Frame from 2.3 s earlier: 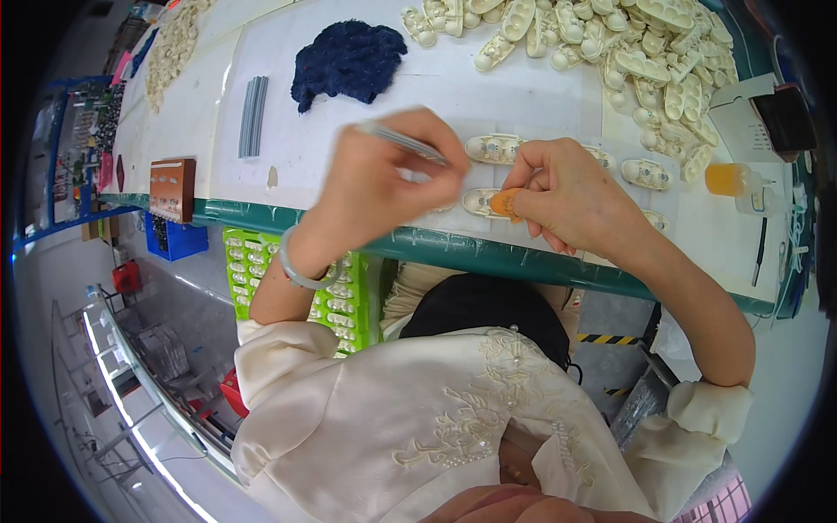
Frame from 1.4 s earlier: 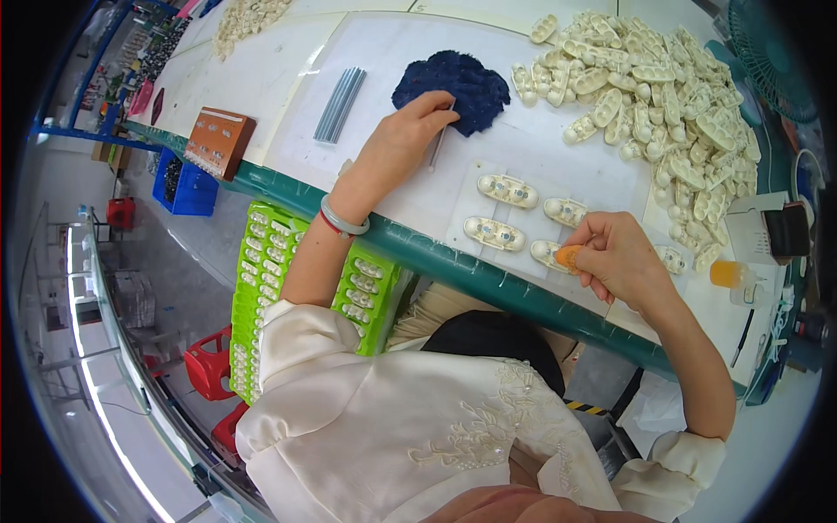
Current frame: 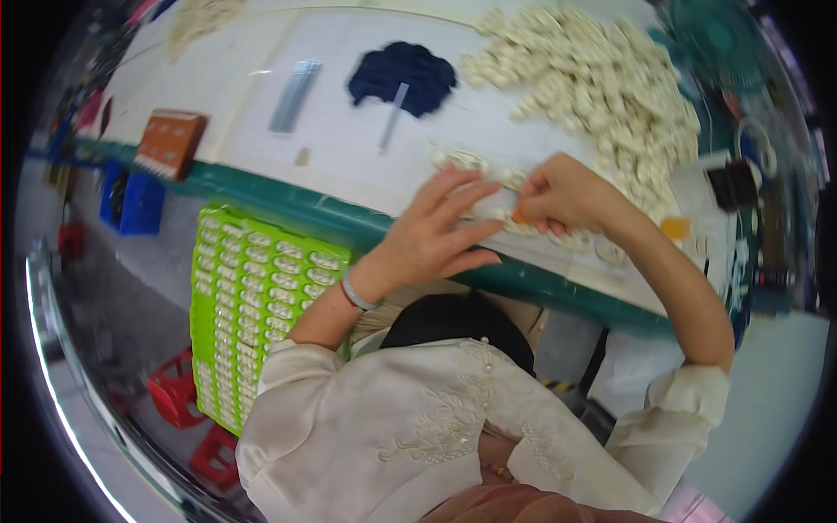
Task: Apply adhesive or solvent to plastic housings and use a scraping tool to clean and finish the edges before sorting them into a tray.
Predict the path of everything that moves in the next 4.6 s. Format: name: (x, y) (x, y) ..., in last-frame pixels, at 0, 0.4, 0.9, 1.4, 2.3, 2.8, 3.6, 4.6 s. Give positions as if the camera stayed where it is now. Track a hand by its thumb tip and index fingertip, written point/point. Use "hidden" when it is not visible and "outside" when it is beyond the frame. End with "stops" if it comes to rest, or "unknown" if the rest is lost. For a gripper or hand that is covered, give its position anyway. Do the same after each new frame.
amber glue squeeze bottle: (680, 229) (680, 229) (680, 229) (679, 238) (664, 227) (537, 211) (518, 210) (536, 226)
left hand: (488, 258)/(498, 225) (495, 262)/(509, 237) (483, 244)/(493, 228) (478, 246)/(498, 229) (466, 252)/(487, 227) (393, 195)/(386, 167) (394, 207)/(393, 187) (390, 204)/(388, 186)
right hand: (522, 217)/(533, 224) (526, 230)/(531, 236) (563, 272)/(563, 262) (669, 245)/(685, 231) (693, 241)/(664, 202) (516, 228)/(554, 183) (495, 229)/(532, 194) (513, 249)/(547, 212)

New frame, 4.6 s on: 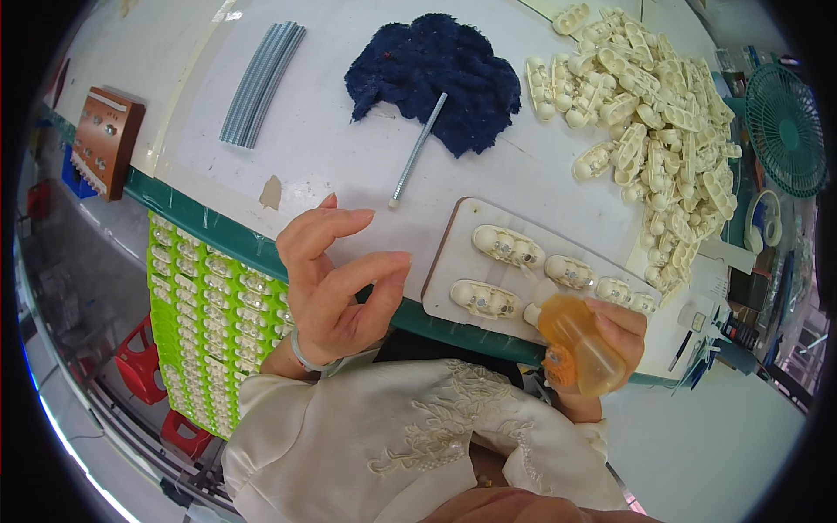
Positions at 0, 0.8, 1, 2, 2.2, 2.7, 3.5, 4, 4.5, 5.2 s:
amber glue squeeze bottle: (579, 341) (593, 352) (590, 351) (614, 360) (619, 362) (619, 361) (629, 362) (630, 365) (637, 364) (650, 364)
left hand: (396, 269)/(400, 260) (386, 258)/(389, 247) (387, 258)/(392, 244) (505, 250)/(533, 247) (502, 250)/(533, 249) (505, 242)/(529, 245) (431, 57)/(442, 22) (398, 28)/outside (396, 27)/(411, 7) (387, 29)/(401, 8)
right hand: (541, 345)/(592, 318) (541, 358)/(600, 334) (532, 356)/(592, 330) (549, 361)/(607, 334) (558, 362)/(612, 337) (562, 352)/(610, 329) (574, 355)/(621, 336) (574, 360)/(619, 343) (581, 357)/(624, 346) (610, 356)/(638, 348)

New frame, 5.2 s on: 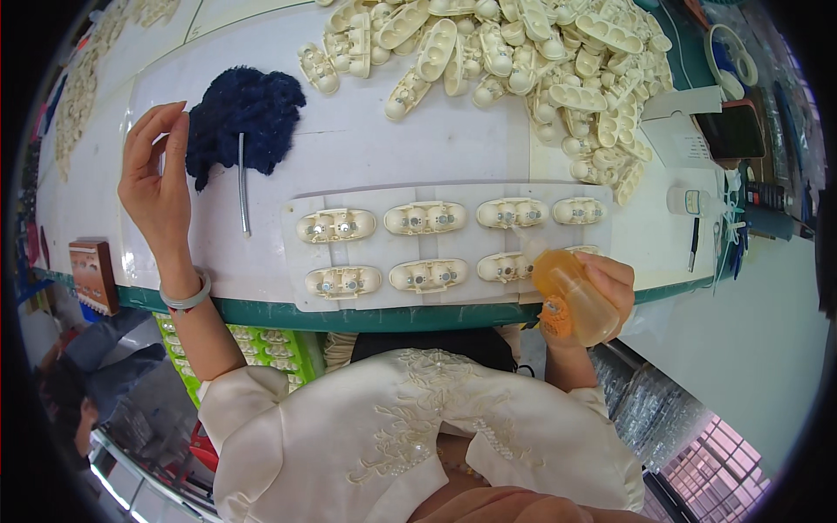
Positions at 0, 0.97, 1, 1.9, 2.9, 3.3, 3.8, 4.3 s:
amber glue squeeze bottle: (573, 295) (582, 295) (581, 295) (605, 295) (602, 280) (622, 284) (624, 284) (630, 282)
left hand: (180, 124)/(179, 106) (182, 123)/(182, 103) (182, 123)/(183, 103) (202, 117)/(203, 100) (520, 205)/(533, 199) (521, 205)/(530, 199) (513, 210)/(529, 201) (232, 95)/(233, 72)
right hand: (549, 293)/(592, 270) (561, 295)/(600, 265) (558, 296)/(598, 265) (586, 289)/(619, 269) (583, 277)/(612, 251) (599, 284)/(633, 253) (615, 275)/(637, 255) (617, 274)/(638, 254)

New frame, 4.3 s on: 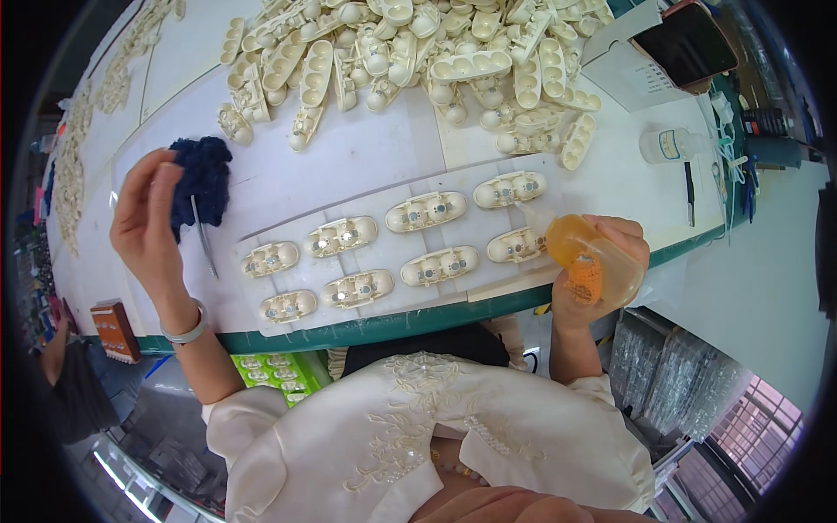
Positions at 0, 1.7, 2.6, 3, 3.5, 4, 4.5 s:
amber glue squeeze bottle: (592, 259) (522, 317) (382, 341) (373, 350) (401, 344) (421, 344) (454, 337)
left hand: (168, 173)/(164, 155) (137, 162)/(129, 153) (112, 191)/(104, 183) (127, 183)/(118, 175) (145, 173)/(134, 164) stops
right hand: (572, 253)/(599, 223) (509, 351)/(550, 288) (372, 344)/(375, 318) (364, 350)/(367, 323) (396, 342)/(395, 321) (411, 356)/(414, 326) (448, 335)/(450, 313)

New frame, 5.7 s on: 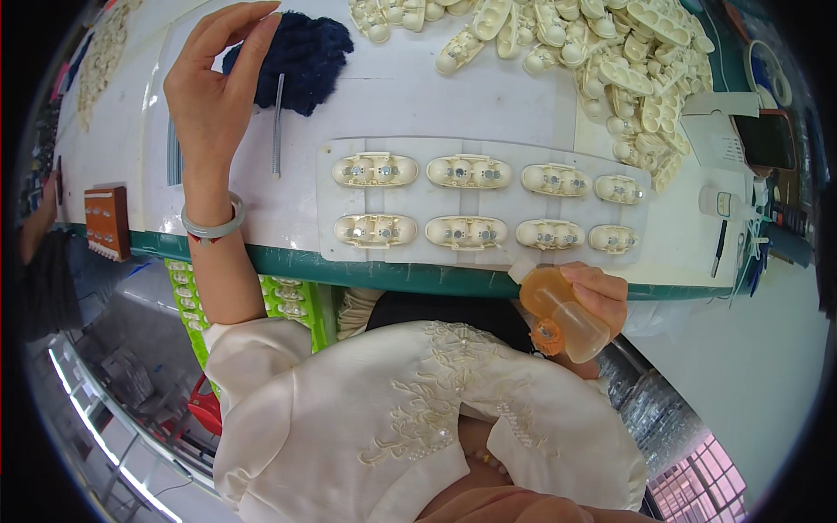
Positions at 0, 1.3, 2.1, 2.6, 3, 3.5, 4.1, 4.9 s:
amber glue squeeze bottle: (564, 311) (621, 309) (631, 309) (637, 308) (659, 314) (661, 314) (669, 312) (673, 312)
right hand: (544, 313)/(569, 291) (581, 305)/(617, 288) (589, 308)/(624, 290) (591, 309)/(625, 289) (625, 300)/(651, 297) (630, 300)/(654, 298) (635, 292)/(657, 298) (650, 308)/(660, 293)

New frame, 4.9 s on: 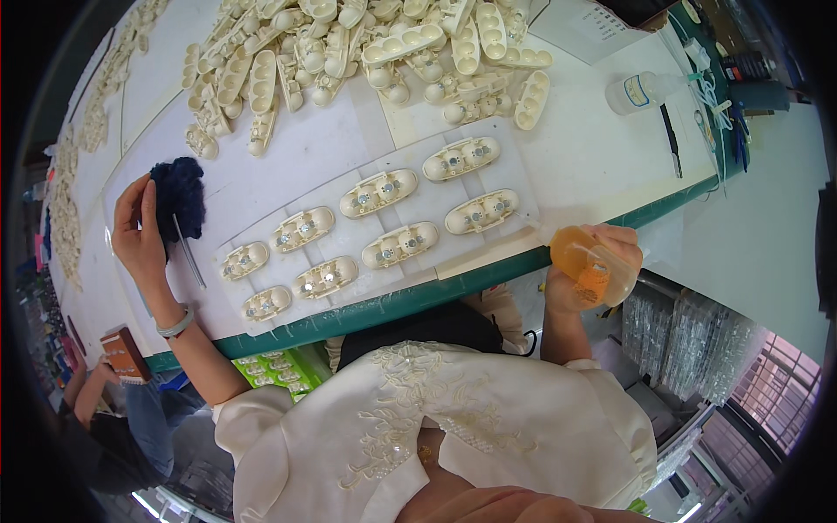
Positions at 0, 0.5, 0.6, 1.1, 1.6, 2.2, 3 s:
amber glue squeeze bottle: (592, 264) (659, 179) (663, 163) (615, 101) (633, 153) (633, 153) hidden
cream plastic housing: (243, 260) (243, 260) (243, 260) (250, 247) (224, 261) (205, 454) (300, 477)
left hand: (146, 191)/(144, 177) (145, 205)/(140, 192) (174, 221)/(163, 202) (257, 254)/(243, 230) (238, 267)/(225, 247) (210, 450)/(202, 435) (307, 476)/(307, 473)
right hand: (583, 262)/(596, 235) (640, 183)/(675, 164) (646, 167)/(686, 140) (597, 118)/(611, 84) (536, 234)/(542, 186) (532, 156)/(514, 126) (244, 412)/(231, 403)

